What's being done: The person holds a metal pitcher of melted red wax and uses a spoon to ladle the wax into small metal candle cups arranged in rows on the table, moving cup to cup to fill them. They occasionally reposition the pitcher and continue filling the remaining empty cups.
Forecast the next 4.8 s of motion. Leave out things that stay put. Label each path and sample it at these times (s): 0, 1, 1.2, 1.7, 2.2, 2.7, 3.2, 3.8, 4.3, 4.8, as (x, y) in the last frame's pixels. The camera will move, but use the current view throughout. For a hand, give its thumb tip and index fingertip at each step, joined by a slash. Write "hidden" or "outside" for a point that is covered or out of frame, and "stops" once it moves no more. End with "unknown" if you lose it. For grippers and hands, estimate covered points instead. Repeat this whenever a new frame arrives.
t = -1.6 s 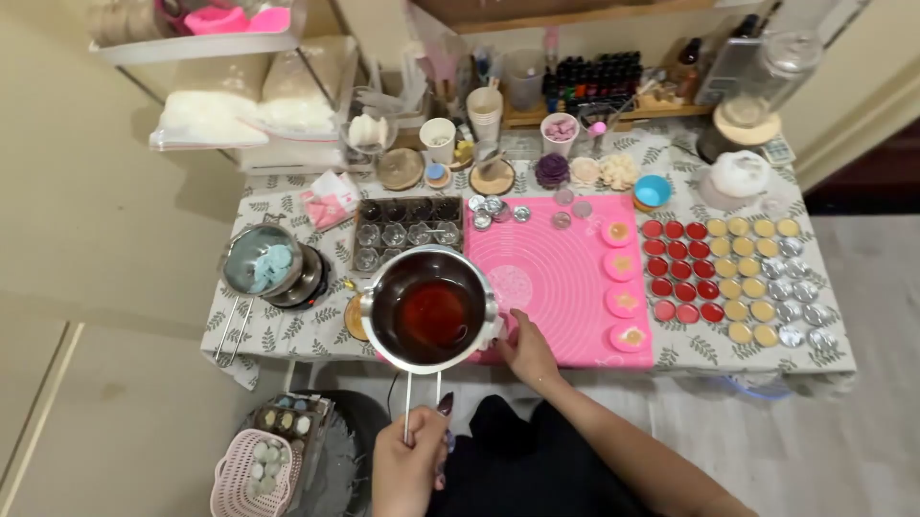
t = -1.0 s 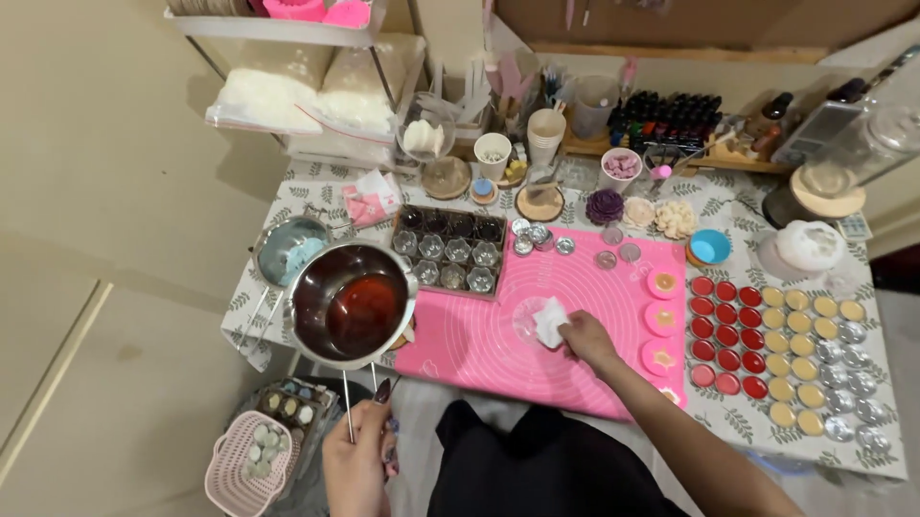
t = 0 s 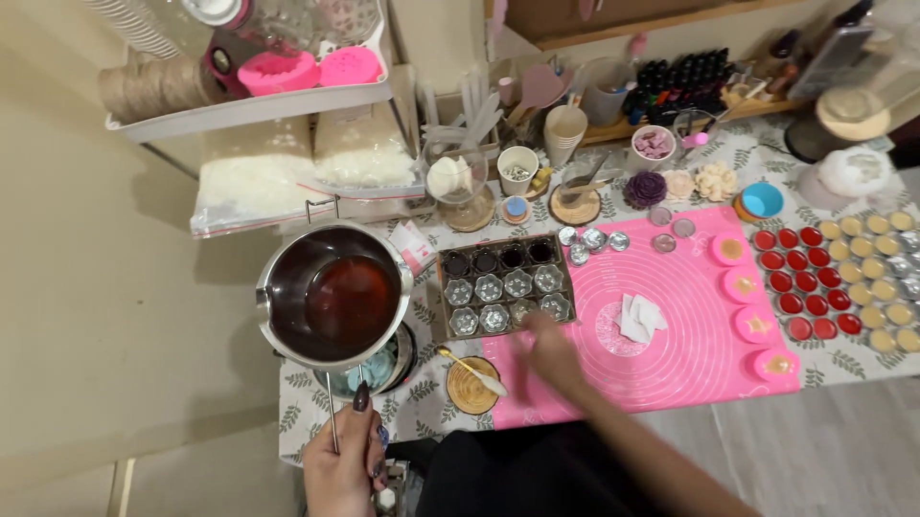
metal wax pitcher: (333, 296) (354, 305) (366, 299) (371, 294) (376, 295) (378, 292) (366, 299) (387, 300) (311, 310) (282, 325)
metal spoon: hidden hidden hidden hidden (567, 184) (584, 190) (562, 289) (570, 297) (576, 300) hidden
left hand: (363, 402)/(381, 428) (401, 407)/(409, 439) (408, 399)/(418, 431) (412, 389)/(422, 427) (418, 389)/(427, 425) (421, 394)/(432, 418) (409, 397)/(421, 426) (423, 397)/(432, 422) (368, 421)/(374, 443) (339, 433)/(351, 447)
right hand: (512, 337)/(525, 321) (588, 181)/(588, 178) (587, 180)/(586, 177) (581, 180)/(580, 177) (580, 182)/(572, 174) (625, 188)/(613, 184) (568, 287)/(563, 291) (577, 295)/(570, 296) (573, 299)/(581, 298) (579, 291)/(589, 295)

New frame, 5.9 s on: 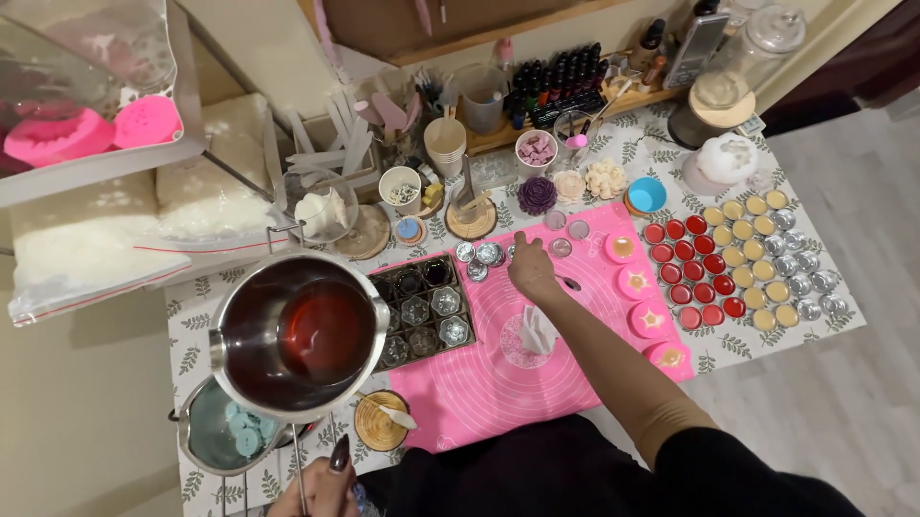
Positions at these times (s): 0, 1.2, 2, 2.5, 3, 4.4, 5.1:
metal wax pitcher: (298, 335) (529, 225) (583, 207) (562, 238) (541, 261) (552, 245) (530, 257)
white silicone mold: (723, 162) (723, 162) (699, 156) (649, 112) (639, 129) (629, 127) (629, 127)
blue silicone cupcake mold stack: (645, 195) (645, 195) (645, 195) (645, 195) (645, 195) (627, 197) (661, 139)
left hand: (344, 456)/(351, 489) (549, 342)/(554, 363) (642, 306)/(655, 336) (634, 333)/(649, 359) (618, 356)/(629, 373) (624, 342)/(635, 359) (605, 356)/(612, 369)
right hand: (518, 265)/(520, 238) (774, 199)/(773, 226) (705, 157)/(749, 138) (661, 110)/(683, 120) (644, 123)/(656, 131) (652, 187)/(651, 186) (690, 142)/(678, 152)

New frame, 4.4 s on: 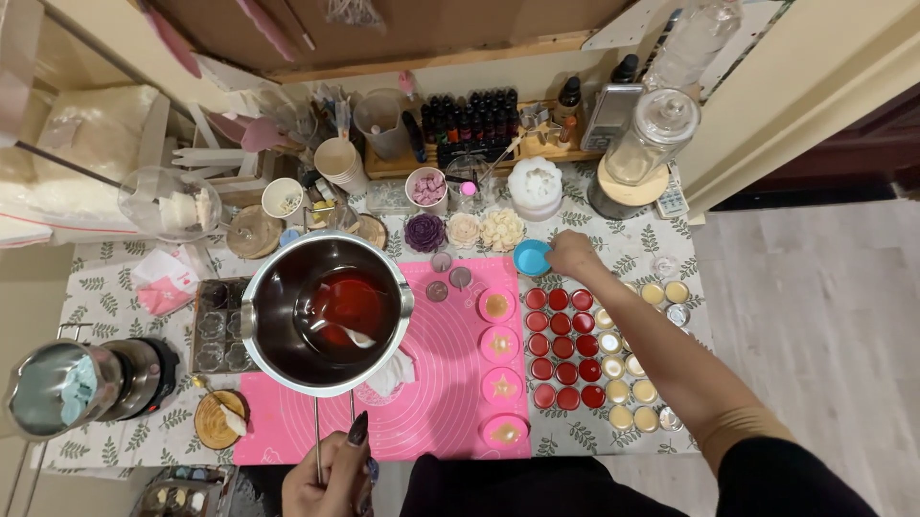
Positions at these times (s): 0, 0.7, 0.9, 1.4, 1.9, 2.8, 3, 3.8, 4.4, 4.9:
metal wax pitcher: (326, 313) (327, 315) (336, 313) (335, 314) (302, 322) (215, 356) (199, 365) (191, 367) (193, 366) (202, 364)
metal spoon: hidden hidden hidden hidden hidden (447, 308) (444, 291) (397, 284) (397, 285) (400, 295)
blue silicone cupcake mold stack: (532, 257) (586, 202) (588, 200) (584, 208) (579, 201) stops
bunch of empty metal candle cups: hidden hidden hidden hidden (405, 276) (405, 276) (405, 276) (370, 269) stops
left hand: (359, 437)/(366, 458) (362, 439)/(368, 455) (369, 437)/(374, 455) (368, 438)/(374, 459) (336, 447)/(341, 480) (205, 488)/(204, 516) (194, 491)/outside (186, 493)/(186, 516) (189, 491)/(188, 513) (196, 492)/(196, 512)
right hand: (550, 255)/(554, 252) (598, 216)/(586, 223) (593, 211)/(589, 223) (585, 205)/(606, 217) (636, 248)/(611, 254) (382, 318)/(388, 280) (384, 302)/(393, 275) (341, 298)/(346, 264) stops

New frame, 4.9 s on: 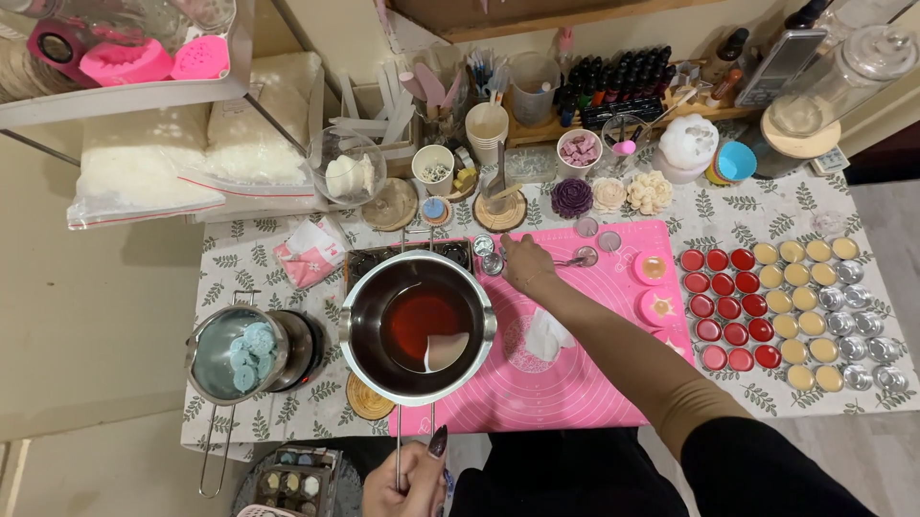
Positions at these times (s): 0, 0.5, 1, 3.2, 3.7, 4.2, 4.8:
metal wax pitcher: (417, 326) (426, 319) (426, 321) hidden (578, 281) (635, 315) (724, 315)
metal spoon: (568, 263) hidden hidden hidden hidden hidden outside
bunch of empty metal candle cups: (506, 247) (624, 227) (692, 203) (699, 212) stops
bunch of empty metal candle cups: (487, 256) (487, 256) (487, 256) (718, 193) (718, 207) (738, 220) (738, 220)
left hand: (439, 452)/(441, 472) (448, 442)/(451, 455) (466, 456)/(467, 454) unknown
right hand: (509, 269)/(506, 240) (614, 254)/(632, 214) (682, 221)/(709, 189) (717, 196)/(749, 167) (720, 207)/(742, 202) (815, 235)/(812, 233) (910, 288)/(914, 264)

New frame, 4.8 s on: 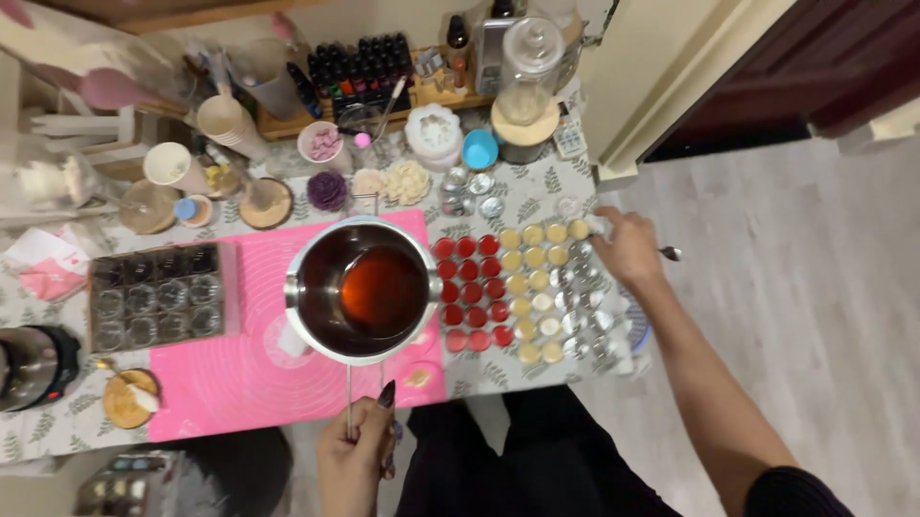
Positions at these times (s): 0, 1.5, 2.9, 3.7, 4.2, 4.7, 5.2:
metal wax pitcher: (362, 290) (546, 231) (554, 221) (530, 218) (533, 217) (537, 222) (551, 216)
metal spoon: (666, 253) (597, 200) (591, 217) (602, 223) (614, 221) (619, 215) (591, 222)
left hand: (386, 403)/(390, 431) (548, 314)/(547, 330) (561, 298)/(556, 313) (548, 290)/(547, 304) (549, 290)/(548, 310) (553, 293)/(551, 312) (564, 289)/(560, 308)
right hand: (594, 237)/(599, 213) (632, 217)/(613, 225) (616, 207)/(608, 207) (640, 215)/(631, 217) (648, 220)/(639, 221) (663, 212)/(652, 213) (618, 217)/(607, 218)

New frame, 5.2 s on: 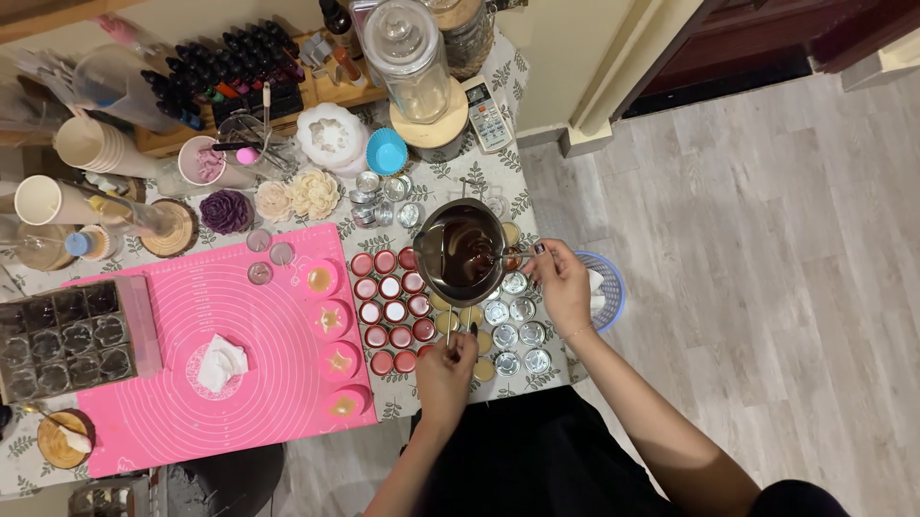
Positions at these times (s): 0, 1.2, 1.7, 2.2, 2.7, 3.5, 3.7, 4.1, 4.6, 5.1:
metal spoon: (510, 256) (535, 262) (505, 259) (521, 258) (534, 261) (506, 258) (504, 256) (533, 259) (533, 262) (514, 252)
right hand: (538, 251)/(529, 250) (564, 277)/(558, 266) (536, 262)/(530, 255) (560, 255)/(549, 255) (571, 267)/(563, 262) (536, 254)/(526, 253) (537, 253)/(527, 254) (569, 256)/(559, 256) (564, 275)/(557, 266) (548, 255)/(538, 250)

